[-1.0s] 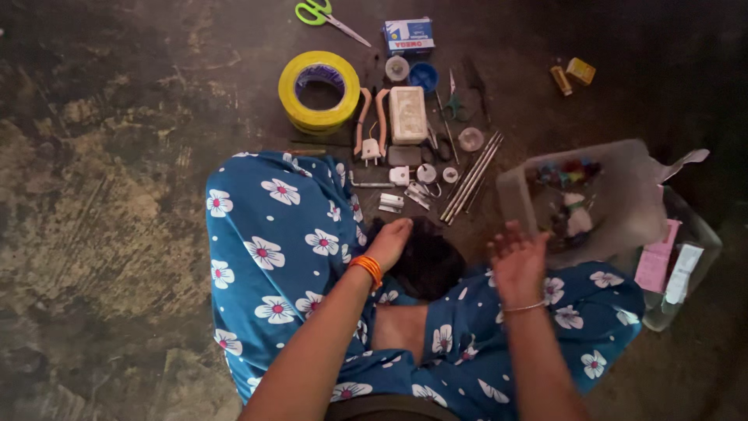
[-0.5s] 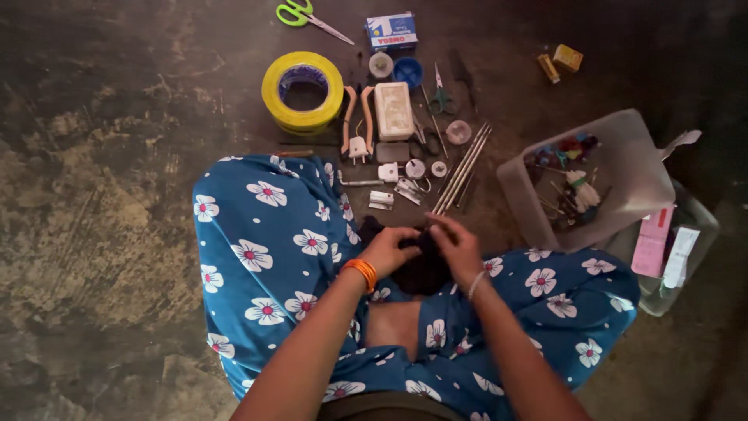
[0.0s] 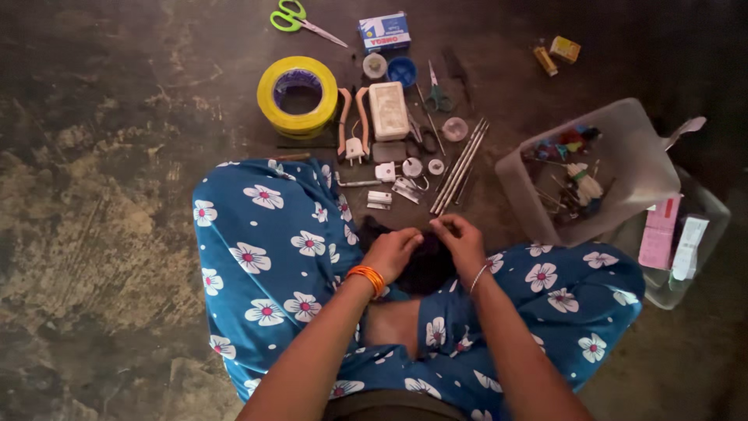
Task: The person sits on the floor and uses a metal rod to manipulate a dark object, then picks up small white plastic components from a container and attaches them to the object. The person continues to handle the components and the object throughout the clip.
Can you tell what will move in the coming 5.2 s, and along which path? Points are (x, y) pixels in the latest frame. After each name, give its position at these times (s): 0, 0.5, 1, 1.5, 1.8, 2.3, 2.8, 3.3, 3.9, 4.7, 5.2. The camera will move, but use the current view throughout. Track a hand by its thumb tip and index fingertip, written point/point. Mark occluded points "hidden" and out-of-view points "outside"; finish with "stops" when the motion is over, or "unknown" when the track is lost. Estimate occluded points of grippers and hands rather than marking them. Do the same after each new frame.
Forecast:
dark cloth: (423, 262) (424, 257) (420, 258) (414, 245) (415, 250) (412, 242) (413, 250) (414, 242) (417, 249) (427, 257) (431, 254)
left hand: (419, 239)/(417, 239) (416, 238)/(415, 229) (412, 231)/(410, 226) (407, 218)/(407, 206) (421, 237)/(414, 216) (383, 197)/(405, 208) (410, 224)/(411, 215) (390, 205)/(395, 202) (402, 215)/(406, 210) (420, 239)/(417, 231) (420, 237)/(411, 229)
right hand: (435, 225)/(434, 224) (481, 215)/(475, 211) (446, 220)/(439, 218) (431, 233)/(430, 218) (423, 240)/(432, 225) (424, 233)/(435, 223) (422, 239)/(422, 231) (468, 215)/(467, 212) (488, 216)/(491, 210) (475, 214)/(478, 201) (569, 175)/(572, 167)

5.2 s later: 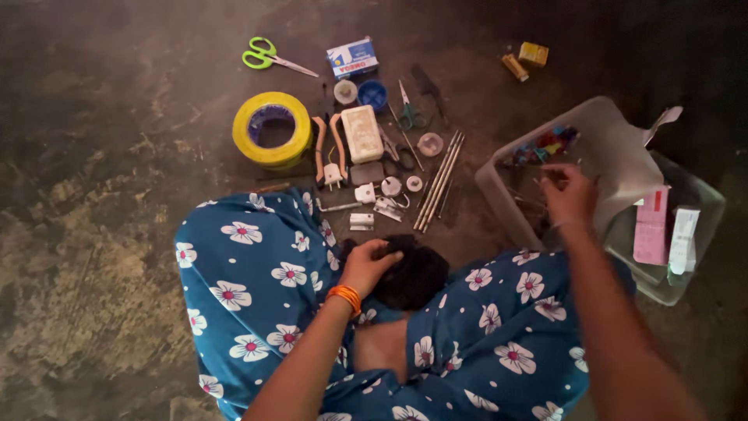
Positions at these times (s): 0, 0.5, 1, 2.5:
right hand: (542, 178)/(544, 169) (500, 173)/(520, 170) (516, 190)/(521, 182) (414, 247)/(413, 247)

